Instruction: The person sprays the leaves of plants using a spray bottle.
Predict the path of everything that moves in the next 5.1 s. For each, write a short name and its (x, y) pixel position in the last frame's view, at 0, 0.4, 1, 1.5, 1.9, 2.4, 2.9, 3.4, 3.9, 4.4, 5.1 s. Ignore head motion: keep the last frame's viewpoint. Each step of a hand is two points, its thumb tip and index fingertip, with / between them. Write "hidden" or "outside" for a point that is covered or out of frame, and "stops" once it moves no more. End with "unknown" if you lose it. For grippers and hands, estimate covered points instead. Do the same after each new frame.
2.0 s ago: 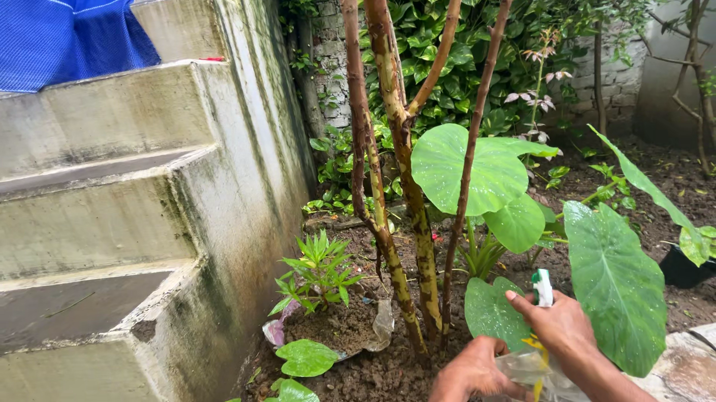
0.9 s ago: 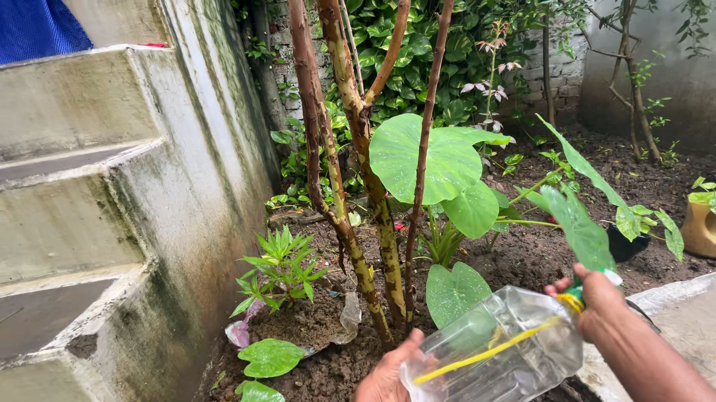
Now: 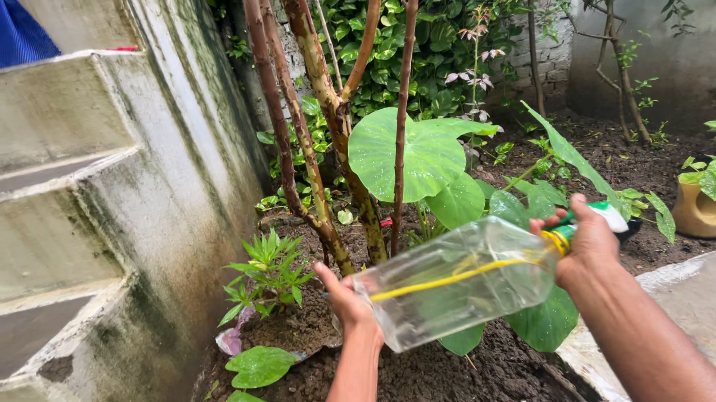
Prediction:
clear plastic spray bottle with green and white trigger: (470, 276) (469, 274) (450, 299) (453, 296) (450, 294) (449, 290) (449, 286) (450, 295) (444, 299) stops
left hand: (308, 265)/(349, 287) (351, 285)/(377, 283) (335, 330)/(359, 320) (337, 315)/(359, 308) (337, 314)/(354, 306) (331, 314)/(351, 310) (328, 307)/(351, 300) (334, 315)/(353, 304) (330, 326)/(352, 319) (330, 332)/(356, 331) (333, 325)/(355, 318)
right hand: (578, 194)/(565, 211) (568, 189)/(563, 202) (520, 207)/(517, 220) (537, 202)/(535, 216) (526, 194)/(526, 213) (520, 216)/(531, 214) (526, 185)/(528, 206) (523, 200)/(524, 209) (501, 212)/(514, 224) (490, 224)/(491, 231) (493, 218)/(498, 224)

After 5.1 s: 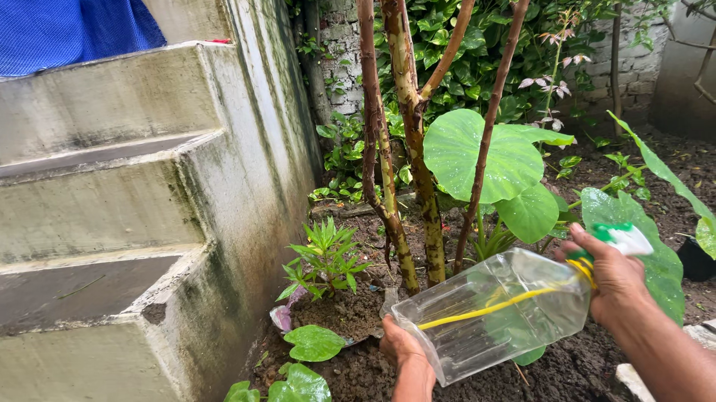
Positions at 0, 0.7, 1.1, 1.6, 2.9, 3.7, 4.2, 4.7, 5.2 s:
clear plastic spray bottle with green and white trigger: (506, 306) (511, 306) (517, 307) (514, 308) (511, 306) (520, 290) (509, 274) (490, 262) (474, 269)
left hand: (388, 318)/(410, 315) (392, 316)/(414, 314) (394, 312)/(417, 315) (393, 315)/(414, 314) (391, 314)/(411, 311) (389, 280)/(406, 295) (377, 258)/(396, 270) (362, 243)/(379, 254) (354, 252)/(368, 263)
right hand: (572, 231)/(576, 238) (580, 226)/(581, 233) (610, 222)/(608, 234) (603, 224)/(605, 236) (590, 218)/(592, 226) (615, 215)/(612, 230) (610, 214)/(593, 222) (594, 204)/(591, 215) (576, 215)/(560, 230)

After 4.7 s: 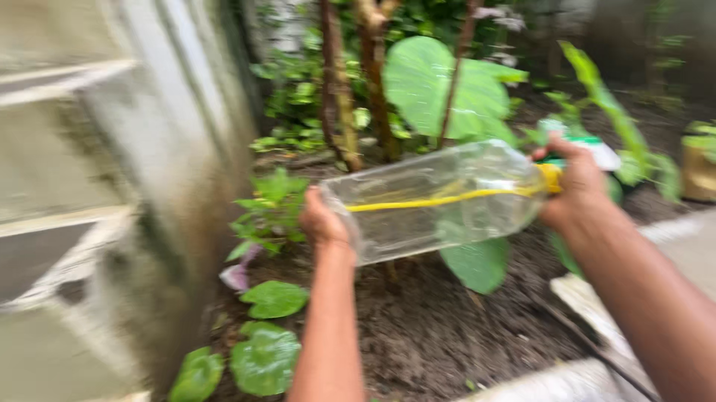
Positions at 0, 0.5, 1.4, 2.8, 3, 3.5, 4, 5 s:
clear plastic spray bottle with green and white trigger: (447, 200) (432, 208) (442, 220) (426, 253) (432, 251) (439, 245) (437, 231) (418, 213)
left hand: (313, 188)/(333, 199) (305, 199)/(321, 210) (318, 225)/(341, 242) (317, 251)/(345, 261) (320, 247)/(349, 257) (325, 229)/(350, 253) (310, 226)/(338, 246) (286, 188)/(313, 216)
right hand: (551, 134)/(547, 146) (532, 147)/(515, 165) (521, 165)/(521, 170) (495, 190)/(476, 218) (504, 203)/(494, 224) (512, 198)/(497, 216) (514, 177)/(503, 193) (492, 171)/(474, 178)

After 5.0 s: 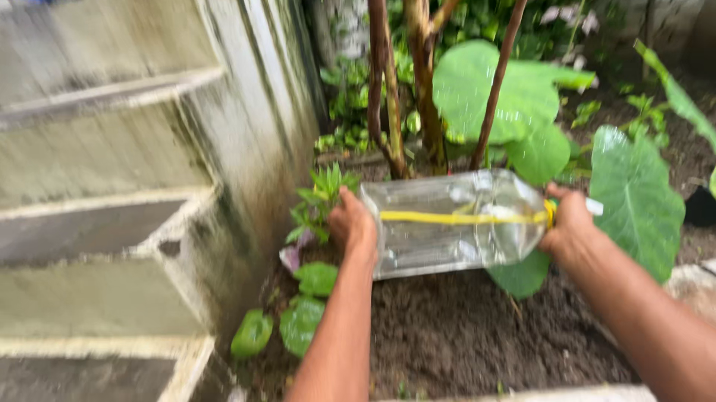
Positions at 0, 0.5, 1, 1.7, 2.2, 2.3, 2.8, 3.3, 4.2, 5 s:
clear plastic spray bottle with green and white trigger: (464, 221) (454, 217) (451, 220) (449, 223) (445, 224) (444, 224) (444, 217) (464, 217) (460, 217) (449, 229)
left hand: (342, 189)/(364, 216) (334, 201)/(351, 220) (329, 207)/(348, 218) (330, 200)/(351, 217) (327, 201)/(345, 216) (327, 201)/(347, 220) (339, 195)/(347, 210) (341, 192)/(362, 211) (340, 195)/(362, 212) (337, 202)/(351, 220)
right hand: (546, 185)/(526, 191) (541, 167)/(523, 189) (545, 176)/(535, 179) (540, 187)/(524, 201) (540, 183)/(520, 192) (542, 185)/(527, 195) (548, 168)/(509, 180) (559, 176)/(525, 188) (564, 170)/(532, 186) (569, 170)/(553, 189)

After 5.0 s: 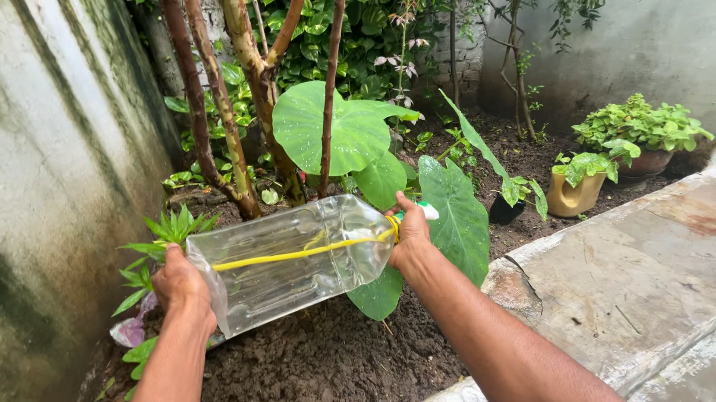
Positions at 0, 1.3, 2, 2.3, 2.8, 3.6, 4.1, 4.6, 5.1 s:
clear plastic spray bottle with green and white trigger: (304, 258) (303, 255) (299, 261) (296, 268) (295, 272) (294, 267) (294, 269) (292, 268) (297, 264)
left hand: (172, 249)/(193, 267) (164, 245)/(185, 267) (162, 260)/(189, 275) (167, 275)/(197, 278) (168, 287)/(198, 293) (164, 277)/(196, 281) (165, 282)/(201, 281) (165, 275)/(196, 282) (159, 281)/(183, 291)
right hand: (399, 189)/(391, 206) (389, 196)/(381, 209) (383, 195)/(380, 209) (382, 190)/(375, 208) (374, 189)/(371, 208) (378, 189)/(372, 209) (375, 190)/(370, 210) (374, 189)/(372, 206) (364, 190)/(363, 204)

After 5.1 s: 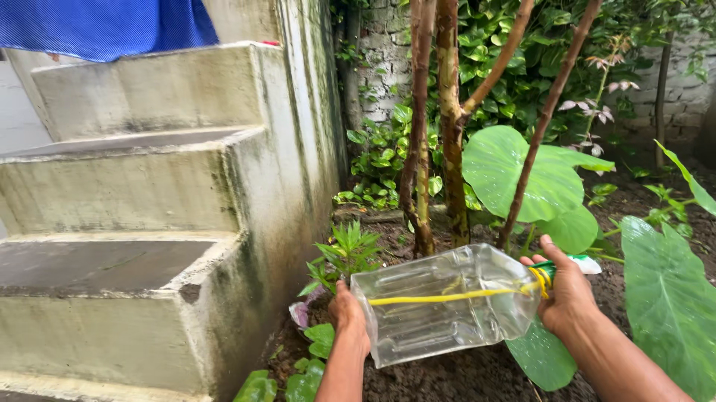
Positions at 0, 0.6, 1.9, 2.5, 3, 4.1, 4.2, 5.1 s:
clear plastic spray bottle with green and white trigger: (456, 299) (467, 278) (502, 262) (494, 264) (491, 276) (482, 278) (485, 270) (493, 275)
left hand: (338, 280)/(352, 293) (343, 282)/(373, 284) (367, 262)/(400, 265) (359, 256)/(384, 259) (360, 260)/(387, 269) (354, 249)/(379, 259) (357, 244)/(376, 250) (363, 244)/(386, 257)
right hand: (545, 241)/(539, 255) (564, 192)/(574, 207) (612, 169)/(605, 185) (610, 185)/(603, 204) (607, 212)/(604, 224) (600, 222)/(592, 234) (606, 211)/(589, 226) (616, 227)/(608, 239)

